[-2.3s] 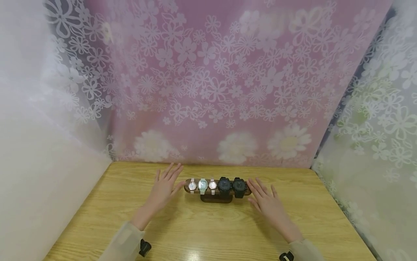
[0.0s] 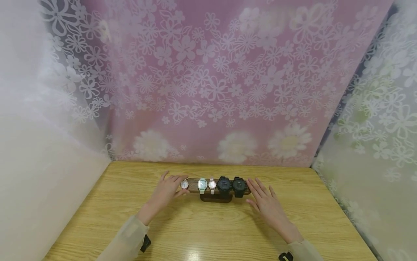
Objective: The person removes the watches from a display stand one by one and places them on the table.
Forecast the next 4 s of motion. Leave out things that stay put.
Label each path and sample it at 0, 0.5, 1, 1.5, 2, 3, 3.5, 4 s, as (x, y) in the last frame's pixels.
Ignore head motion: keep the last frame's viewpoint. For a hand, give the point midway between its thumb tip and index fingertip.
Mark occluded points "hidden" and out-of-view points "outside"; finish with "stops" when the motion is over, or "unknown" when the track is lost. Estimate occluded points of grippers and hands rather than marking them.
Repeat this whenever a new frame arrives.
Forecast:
round-faced watch with beige strap: (184, 185) (183, 185) (181, 185) (175, 186) (174, 197) (190, 216) (195, 222) (195, 222)
left hand: (193, 183) (192, 183) (189, 182) (184, 184) (181, 196) (196, 216) (202, 223) (203, 218)

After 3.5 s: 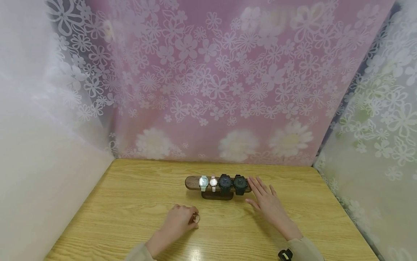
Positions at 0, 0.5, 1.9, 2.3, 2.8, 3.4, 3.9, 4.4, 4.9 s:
mint green watch: (203, 182) (203, 182) (203, 182) (204, 183) (204, 183) (203, 183) (199, 183) (192, 182) (181, 181)
left hand: (203, 220) (205, 215) (209, 180) (212, 182) (212, 183) (211, 183) (207, 183) (200, 182) (190, 181)

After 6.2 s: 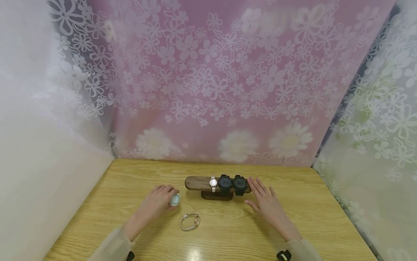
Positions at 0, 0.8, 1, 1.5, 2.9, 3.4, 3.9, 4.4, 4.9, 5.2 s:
mint green watch: (175, 199) (173, 216) stops
left hand: (182, 199) (178, 216) (178, 217) (178, 220) (185, 193) (202, 182) (213, 179) (220, 182) stops

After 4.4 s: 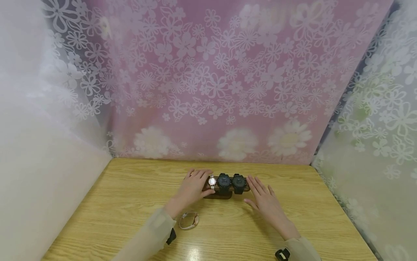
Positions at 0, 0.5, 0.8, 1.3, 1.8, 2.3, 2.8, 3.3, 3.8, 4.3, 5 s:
rose gold watch with pink strap: (212, 182) (212, 182) (212, 182) (209, 182) (204, 182) (202, 181) (202, 181) (198, 181) (197, 181) (193, 180) (191, 180)
left hand: (218, 181) (220, 182) (220, 182) (217, 182) (213, 182) (210, 182) (210, 182) (206, 182) (205, 181) (201, 181) (199, 181)

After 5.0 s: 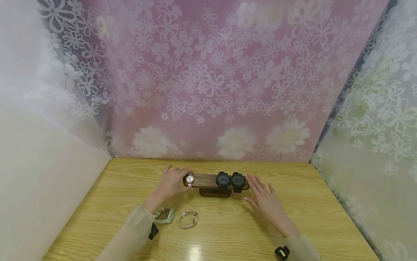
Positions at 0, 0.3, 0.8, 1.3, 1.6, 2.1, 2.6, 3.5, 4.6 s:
rose gold watch with pink strap: (190, 179) (189, 179) (183, 178) (166, 180) (165, 182) (158, 185) (152, 187) (142, 205) (140, 211)
left hand: (198, 180) (197, 180) (192, 179) (175, 180) (174, 180) (166, 185) (159, 187) (149, 207) (147, 211)

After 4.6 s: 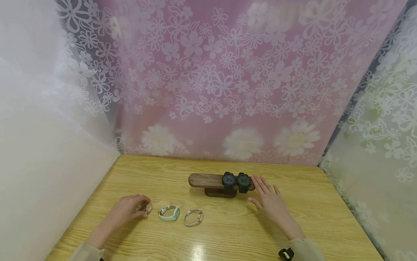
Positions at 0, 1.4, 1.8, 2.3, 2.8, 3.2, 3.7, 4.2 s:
left hand: (154, 208) (156, 195) (163, 185) (185, 173) (204, 180) (207, 183) stops

